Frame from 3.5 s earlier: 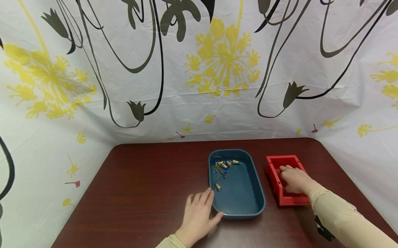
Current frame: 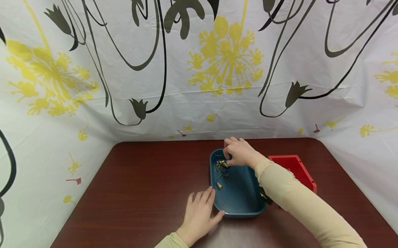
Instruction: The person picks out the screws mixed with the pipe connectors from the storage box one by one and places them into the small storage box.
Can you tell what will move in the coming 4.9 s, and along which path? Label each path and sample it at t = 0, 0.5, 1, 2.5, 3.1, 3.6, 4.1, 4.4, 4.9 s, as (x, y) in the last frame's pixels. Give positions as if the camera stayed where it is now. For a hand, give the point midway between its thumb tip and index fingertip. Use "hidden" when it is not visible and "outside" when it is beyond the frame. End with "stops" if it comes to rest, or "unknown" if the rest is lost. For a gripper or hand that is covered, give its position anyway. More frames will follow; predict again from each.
right hand: (231, 163) (224, 169) (224, 173) (222, 179) (223, 180) (223, 179) (226, 176) (228, 174) (231, 172)

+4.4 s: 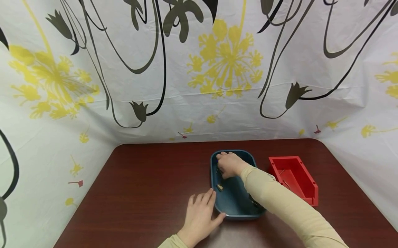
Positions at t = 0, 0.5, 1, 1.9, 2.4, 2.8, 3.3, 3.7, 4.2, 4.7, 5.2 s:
right hand: (228, 175) (231, 173) (235, 172) (248, 176) (255, 174) (263, 174) (276, 173) (289, 174) (295, 174) (294, 176) (294, 179)

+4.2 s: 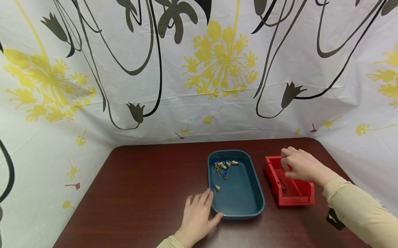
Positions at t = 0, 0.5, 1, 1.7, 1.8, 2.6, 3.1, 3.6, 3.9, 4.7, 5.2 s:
right hand: (290, 173) (290, 175) (290, 178) (288, 184) (286, 185) (283, 186) (284, 186) (290, 182) (291, 175) (271, 166) (252, 165)

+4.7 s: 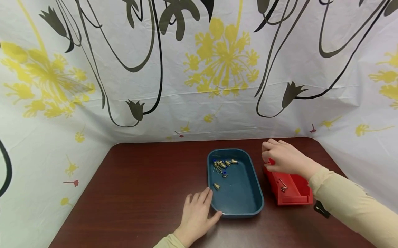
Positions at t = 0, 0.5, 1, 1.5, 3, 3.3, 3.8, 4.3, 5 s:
right hand: (271, 165) (252, 164) (236, 167) (226, 168) (222, 174) stops

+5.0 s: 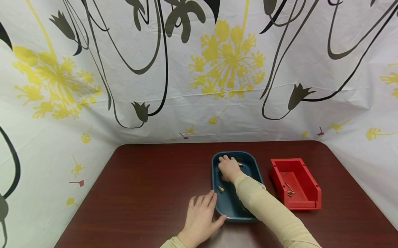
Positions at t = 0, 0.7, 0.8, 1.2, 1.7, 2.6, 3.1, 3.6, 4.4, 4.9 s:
small brass screw: hidden hidden hidden hidden hidden hidden (271, 166) (284, 168) (288, 173) (286, 176)
right hand: (225, 175) (227, 173) (227, 172) (228, 171) (235, 170) (266, 167) (282, 168) (293, 173) (299, 182) (295, 188)

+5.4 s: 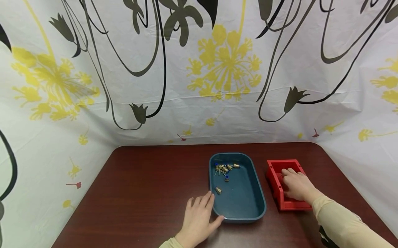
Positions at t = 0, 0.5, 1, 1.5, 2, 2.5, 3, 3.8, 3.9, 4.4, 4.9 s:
small brass screw: (282, 181) (283, 186) (284, 191) stops
right hand: (288, 192) (289, 191) (289, 176) (267, 159) (237, 161) (225, 167) (222, 171) (226, 174) stops

